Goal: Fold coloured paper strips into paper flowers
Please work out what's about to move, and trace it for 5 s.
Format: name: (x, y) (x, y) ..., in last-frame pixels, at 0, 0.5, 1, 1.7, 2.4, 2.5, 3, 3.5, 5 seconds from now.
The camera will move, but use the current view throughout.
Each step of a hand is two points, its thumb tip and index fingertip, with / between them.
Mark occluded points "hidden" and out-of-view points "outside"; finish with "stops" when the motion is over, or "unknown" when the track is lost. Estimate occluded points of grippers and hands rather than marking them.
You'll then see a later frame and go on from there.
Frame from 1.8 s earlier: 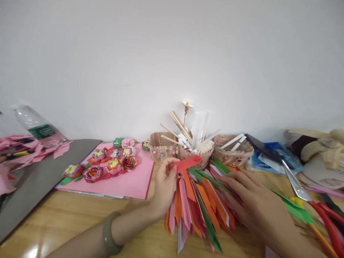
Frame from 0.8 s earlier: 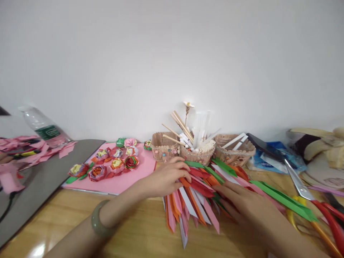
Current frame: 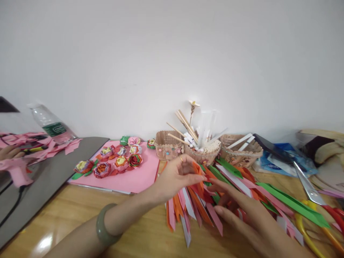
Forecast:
orange folded paper strip: (200, 173) (210, 189) (216, 183) (218, 192) (223, 195) (223, 195) (229, 191) (229, 182) (226, 199)
orange folded paper strip: hidden hidden (187, 195) (205, 201) (212, 191) (211, 191) (212, 186) (205, 177) (190, 169)
left hand: (210, 179)/(197, 171) (176, 186)/(183, 191) (182, 188)/(184, 194) (207, 196)/(204, 193) (213, 205)/(212, 189) (213, 204)/(212, 188) (216, 205)/(212, 191) (206, 191)/(208, 183) (191, 191)/(191, 196)
right hand: (216, 206)/(205, 188) (212, 202)/(207, 206) (217, 193)/(214, 188) (214, 201)/(206, 194) (215, 205)/(207, 196) (214, 202)/(207, 192) (223, 190)/(219, 192) (231, 182)/(231, 183) (228, 188)/(223, 172)

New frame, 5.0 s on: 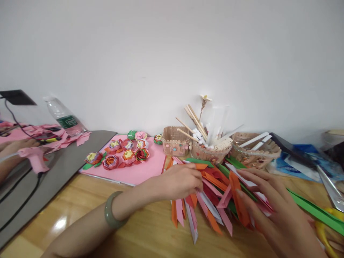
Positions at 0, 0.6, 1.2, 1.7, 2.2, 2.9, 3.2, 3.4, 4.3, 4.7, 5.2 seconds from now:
orange folded paper strip: (239, 201) (240, 185) (240, 185) (240, 185) (240, 185) (240, 185) (240, 185) (240, 185) (240, 185) hidden hidden
stack of white, pink, red and green paper strips: (211, 206) (222, 201) (220, 200) (231, 216) (231, 212) (229, 207) (233, 222) (232, 215) (225, 209) (235, 197) (237, 193)
left hand: (199, 189)/(199, 194) (202, 182)/(215, 195) (215, 192)/(219, 195) (212, 181)/(212, 180) (191, 182)/(190, 191) (207, 188)/(209, 192) (211, 190)/(219, 199) (221, 192)/(222, 184) (218, 183)/(220, 185) (195, 172)/(200, 176) (201, 177)/(200, 178)
right hand: (241, 189)/(235, 172) (236, 212)/(222, 200) (227, 208)/(220, 204) (223, 207)/(226, 228) (224, 203)/(225, 216) (225, 202)/(219, 203) (222, 204)/(218, 210) (223, 204)/(219, 204) (225, 206)/(217, 210) (234, 199)/(226, 194) (237, 195)/(231, 195)

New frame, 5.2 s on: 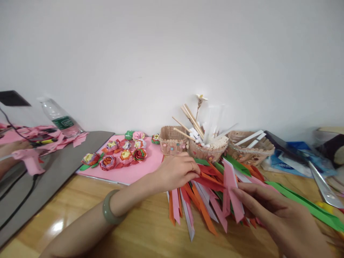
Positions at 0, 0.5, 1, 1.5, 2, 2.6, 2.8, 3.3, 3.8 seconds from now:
stack of white, pink, red and green paper strips: (233, 190) (232, 190) (239, 186) (237, 185) (224, 196) (220, 195) (220, 197) (220, 195) (232, 189)
red folded paper strip: (209, 179) (198, 163) (198, 159) (198, 155) (220, 191) (219, 195) (218, 197) (219, 195) (232, 189)
left hand: (198, 175)/(198, 176) (194, 162)/(191, 165) (192, 158)/(188, 160) (201, 165)/(192, 162) (237, 212)/(217, 195) (230, 196)/(211, 180) (233, 200)/(214, 190) (232, 197)/(217, 193) (183, 157)/(189, 157)
right hand: (233, 192)/(227, 192) (233, 192)/(227, 194) (238, 184)/(234, 195) (235, 185)/(236, 199) (221, 194)/(224, 210) (221, 196)/(218, 203) (220, 199)/(217, 205) (216, 201)/(221, 213) (232, 188)/(235, 199)

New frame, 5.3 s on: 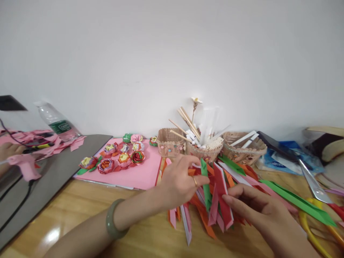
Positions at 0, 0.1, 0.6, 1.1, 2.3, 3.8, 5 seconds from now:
stack of white, pink, red and green paper strips: (223, 195) (220, 197) (221, 196) (216, 192) (215, 194) (214, 202) (210, 195)
green folded paper strip: (206, 183) (209, 188) (215, 197) (212, 194) hidden hidden (208, 195)
left hand: (203, 176)/(206, 180) (207, 182)/(204, 185) (209, 189)/(221, 190) (208, 185)/(204, 163) (226, 196)/(219, 190) (221, 190)/(219, 193) (216, 184)/(209, 177)
right hand: (220, 193)/(224, 205) (216, 197)/(223, 211) (217, 200)/(226, 200) (225, 195)/(225, 197) (220, 199)/(218, 204) (215, 228)/(215, 176) (224, 191)/(221, 205)

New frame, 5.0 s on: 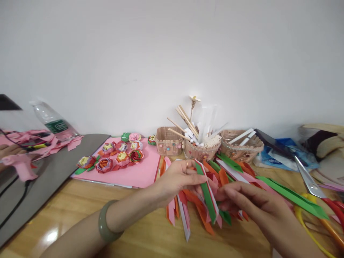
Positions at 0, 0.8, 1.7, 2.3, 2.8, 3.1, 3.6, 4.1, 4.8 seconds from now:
stack of white, pink, red and green paper strips: (208, 191) (161, 177) (156, 175) stops
green folded paper strip: (206, 191) (160, 178) (155, 176) (155, 175) hidden hidden hidden hidden hidden
stack of green, red, pink and white paper strips: hidden hidden (229, 162) (229, 162) (240, 162) (241, 170) (208, 176) (226, 218) (210, 182)
left hand: (214, 180)/(207, 174) (168, 174)/(164, 168) (162, 173)/(166, 168) (161, 173)/(167, 165) unknown
right hand: (222, 188)/(219, 202) (218, 201)/(208, 202) (250, 164)/(249, 166) (239, 171)/(234, 170) (256, 164)/(256, 166) (264, 187)/(262, 187) (234, 199)/(221, 191) (242, 179)/(232, 170) (223, 196)/(206, 182)

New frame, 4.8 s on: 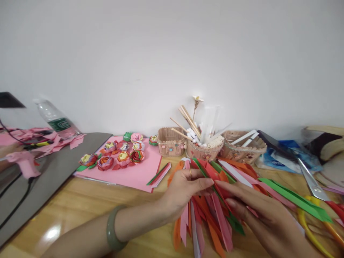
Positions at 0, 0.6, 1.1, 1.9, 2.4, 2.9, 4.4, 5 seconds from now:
stack of green, red, pink and white paper strips: (213, 183) (210, 179) (200, 170) (198, 170) (225, 194) (220, 196) (217, 194) (215, 183)
left hand: (220, 180)/(215, 182) (222, 182)/(220, 179) (201, 161)/(206, 165) (198, 156)/(201, 158) (220, 182)/(220, 190) (233, 197)/(228, 198) (221, 185)/(222, 190) (225, 188)/(223, 182)
right hand: (226, 197)/(209, 182) (229, 198)/(210, 189) (221, 209)/(225, 222) (223, 214)/(225, 222) (230, 194)/(227, 199) (224, 198)/(216, 193) (245, 177)/(241, 175) (235, 200)/(218, 194)

